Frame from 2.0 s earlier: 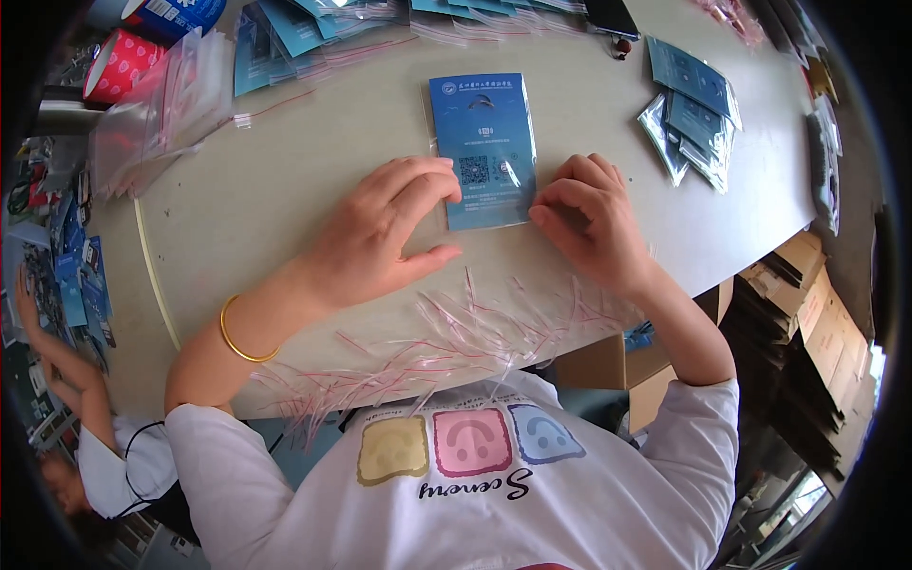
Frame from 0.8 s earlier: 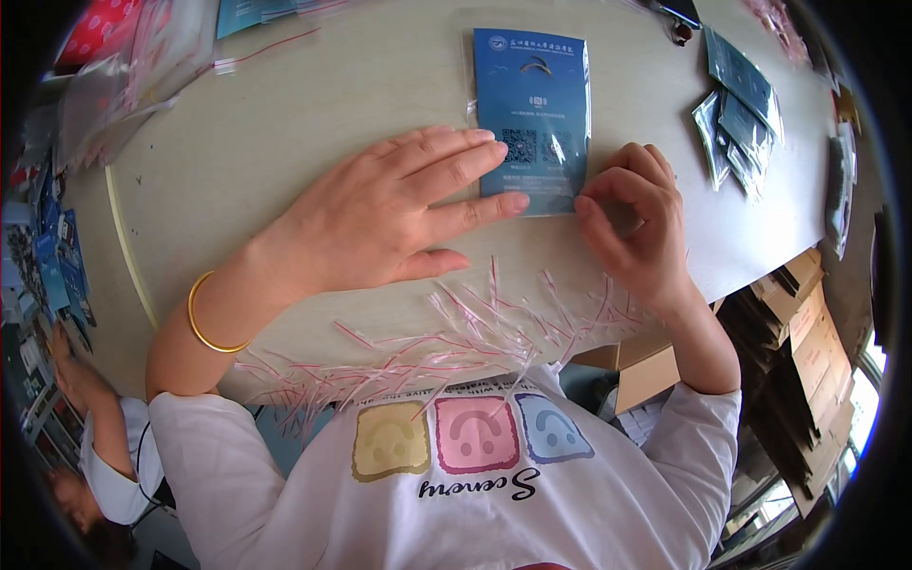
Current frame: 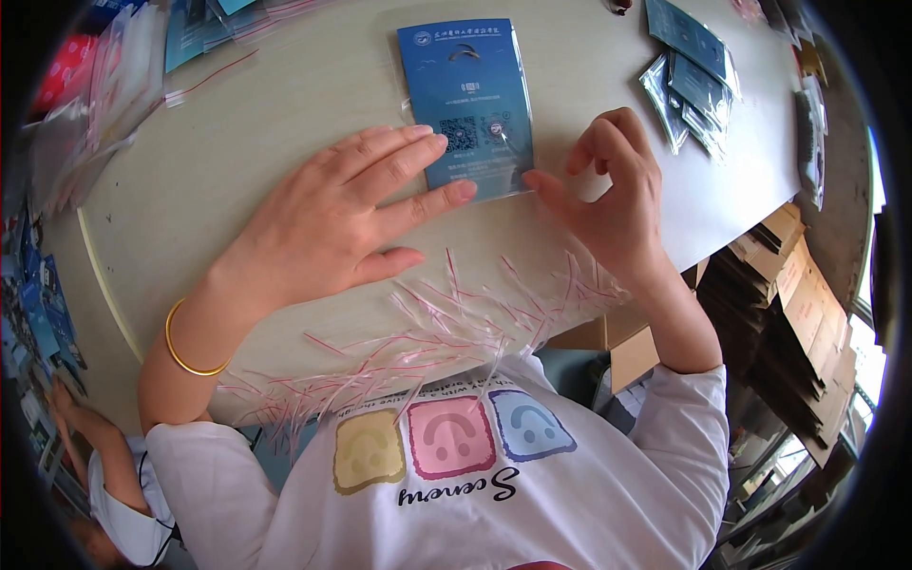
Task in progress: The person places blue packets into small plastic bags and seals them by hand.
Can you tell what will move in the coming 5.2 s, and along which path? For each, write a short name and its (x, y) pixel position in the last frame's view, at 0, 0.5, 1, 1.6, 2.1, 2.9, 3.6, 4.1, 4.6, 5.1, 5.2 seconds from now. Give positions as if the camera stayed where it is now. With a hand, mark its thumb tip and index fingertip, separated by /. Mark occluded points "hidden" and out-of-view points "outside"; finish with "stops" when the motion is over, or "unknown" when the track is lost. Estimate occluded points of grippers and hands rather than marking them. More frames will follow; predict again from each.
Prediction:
blue packet in clear bag: (467, 108) (470, 113) (489, 81) (600, 135) (734, 92) stops
blue packet in clear bag: hidden hidden outside outside outside (488, 110) (492, 109) (491, 109) (496, 124) (470, 111) (470, 114)
clear peel strip with red line: hidden hidden hidden hidden hidden (490, 216) (701, 252) (626, 280) hidden hidden hidden
left hand: (401, 253)/(466, 194) (405, 251)/(466, 197) (414, 214)/(396, 114) (543, 244)/(528, 260) outside (451, 184)/(522, 156) (435, 169)/(506, 141) (436, 170)/(507, 140) (443, 213)/(483, 170) (426, 234)/(448, 198) (423, 222)/(441, 201)
right hand: (552, 177)/(567, 158) (611, 179)/(587, 152) (535, 106)/(539, 118) (639, 213)/(642, 211) (735, 128)/(729, 137) (528, 212)/(525, 197) (682, 287)/(689, 289) (611, 281)/(650, 284) (562, 267)/(565, 229) (528, 235)/(533, 203) (531, 237)/(533, 191)

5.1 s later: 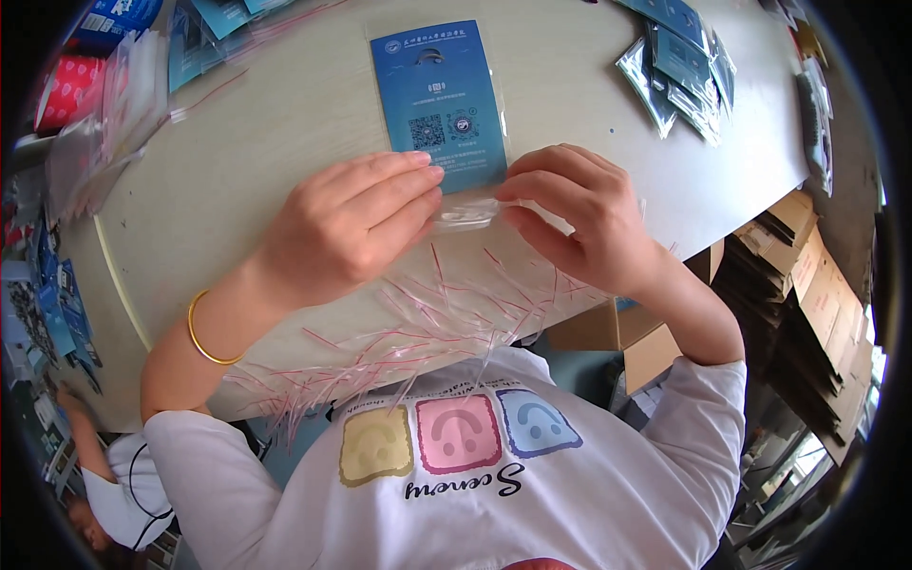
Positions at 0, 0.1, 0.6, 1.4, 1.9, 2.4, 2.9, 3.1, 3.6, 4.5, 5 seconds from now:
blue packet in clear bag: (439, 108) (437, 111) (436, 112) (453, 108) (456, 108) (453, 110) (445, 106) (461, 117) (651, 35) stops
blue packet in clear bag: hidden hidden hidden hidden hidden hidden hidden outside outside (466, 88) (468, 85)
left hand: (413, 230)/(429, 193) (410, 219)/(423, 196) (405, 207)/(387, 201) (397, 259)/(457, 181) (397, 260)/(456, 179) (392, 258)/(450, 180) (391, 250)/(440, 183) (407, 224)/(457, 167) outside (456, 168)/(510, 133) (458, 160)/(513, 130)
right hand: (512, 227)/(513, 194) (512, 227)/(509, 181) (521, 184)/(525, 178) (524, 178)/(532, 177) (524, 184)/(536, 180) (557, 195)/(499, 145) (530, 152)/(523, 145) (519, 149)/(524, 151) (696, 98)/(700, 92) (513, 198)/(520, 192) (521, 196)/(524, 185)

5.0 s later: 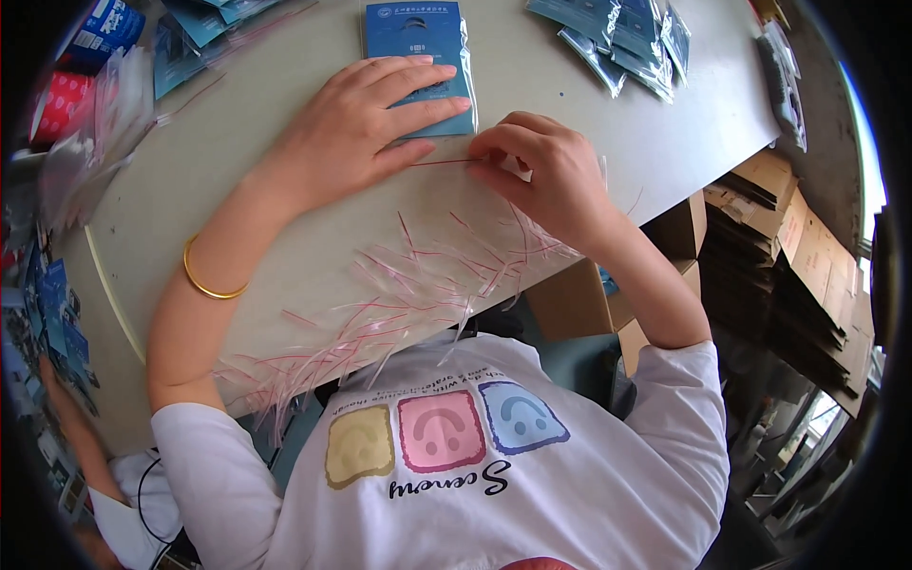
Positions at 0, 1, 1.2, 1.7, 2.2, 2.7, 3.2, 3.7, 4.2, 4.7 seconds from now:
blue packet in clear bag: (419, 71) (426, 78) (409, 76) (430, 83) (430, 94) (390, 73) (391, 98) (395, 101) (405, 101) (408, 101)
clear peel strip with red line: (439, 162) (437, 162) (493, 273) (514, 287) hidden hidden hidden hidden hidden hidden
left hand: (417, 140)/(464, 105) (417, 134)/(461, 101) (412, 135)/(457, 100) (425, 140)/(464, 95) (424, 170)/(460, 128) (390, 187)/(399, 140) (387, 192)/(384, 179) (372, 201)/(375, 164) (372, 243)/(421, 176) (374, 243)/(422, 176)
right hand: (481, 167)/(482, 157) (478, 174)/(482, 163) (562, 263)/(560, 231) (530, 292)/(532, 289) (582, 218)/(588, 202) (468, 167)/(457, 153) (483, 168)/(470, 148) (471, 149)/(480, 144) stops

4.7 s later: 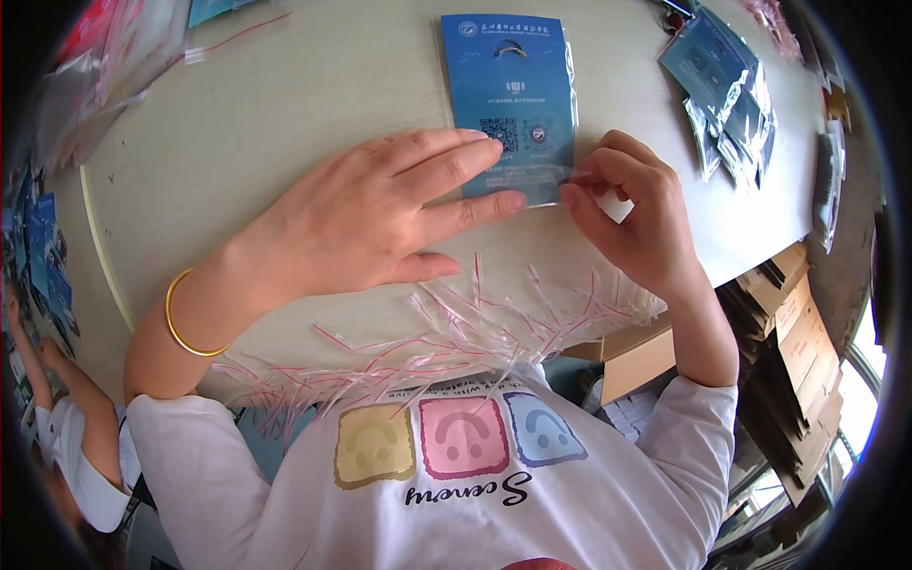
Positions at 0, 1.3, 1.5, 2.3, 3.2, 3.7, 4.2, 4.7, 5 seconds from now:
blue packet in clear bag: (512, 110) (505, 107) (586, 101) (741, 106) stops
blue packet in clear bag: hidden hidden hidden (521, 97) (512, 95) (512, 90) (515, 103) (520, 117) (488, 102)
clear peel strip with red line: hidden hidden hidden (528, 220) (511, 212) (506, 281) (580, 315) hidden hidden
left hand: (432, 261)/(514, 211) (430, 247)/(507, 207) (515, 151)/(593, 113) (487, 202)/(526, 173) unknown
right hand: (572, 193)/(582, 188) (580, 154)/(575, 147) (662, 150)/(656, 144) (586, 204)/(589, 185) (554, 221)/(561, 210) (578, 297)/(583, 290) (598, 332)/(598, 328) (562, 248)/(577, 224) (559, 238)/(552, 219)

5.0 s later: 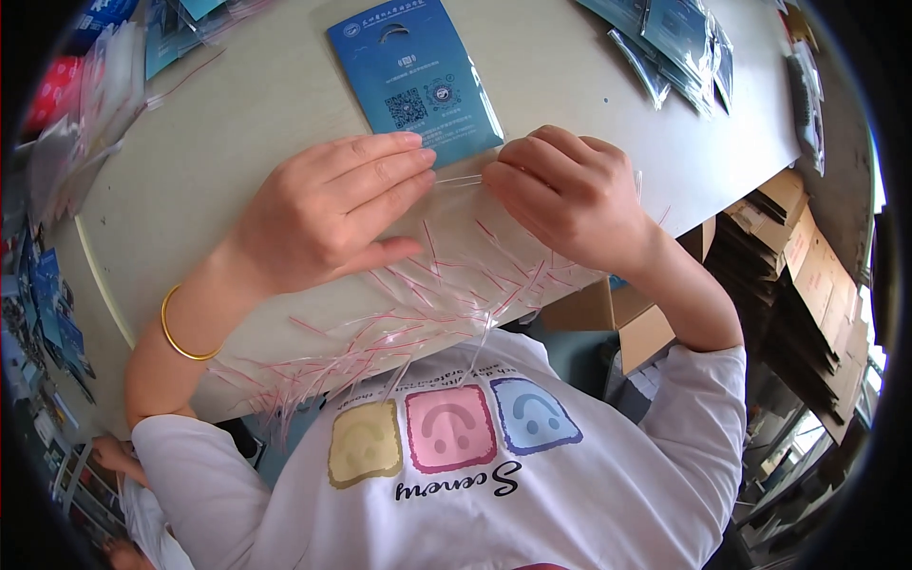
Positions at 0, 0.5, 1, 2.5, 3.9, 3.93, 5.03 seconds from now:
blue packet in clear bag: (415, 83) (418, 84) (433, 88) (440, 96) (678, 25) (671, 23) (671, 23)
left hand: (397, 231)/(420, 183) (388, 194)/(398, 180) (379, 187)/(372, 171) (364, 243)/(422, 177) outside outside (462, 143)/(509, 88)
right hand: (514, 196)/(499, 176) (512, 185)/(494, 164) (511, 165)/(509, 160) (512, 171)/(526, 165) (719, 57)/(712, 49) (712, 60)/(709, 52) (538, 180)/(534, 164)

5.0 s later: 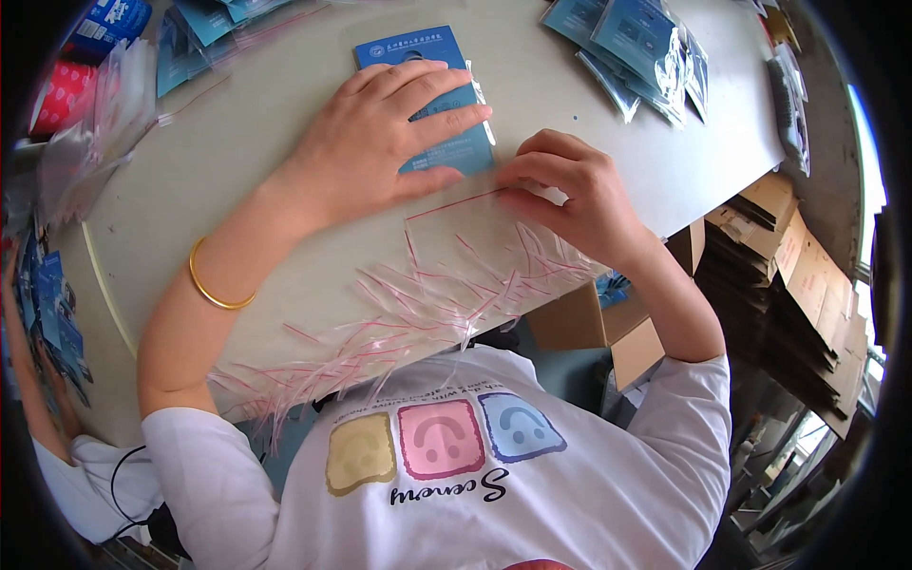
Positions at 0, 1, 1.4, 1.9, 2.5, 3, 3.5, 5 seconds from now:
blue packet in clear bag: (425, 108) (429, 105) (430, 104) (421, 110) (422, 114) (431, 115) (437, 114) (477, 122)
clear peel strip with red line: (453, 204) (550, 267) hidden hidden hidden hidden hidden hidden
right hand: (513, 196)/(508, 181) (570, 286)/(568, 279) (589, 210)/(590, 200) (507, 203)/(494, 187) (506, 183)/(503, 171) (503, 180)/(510, 173) (515, 181)/(518, 169) (531, 114)/(524, 126)

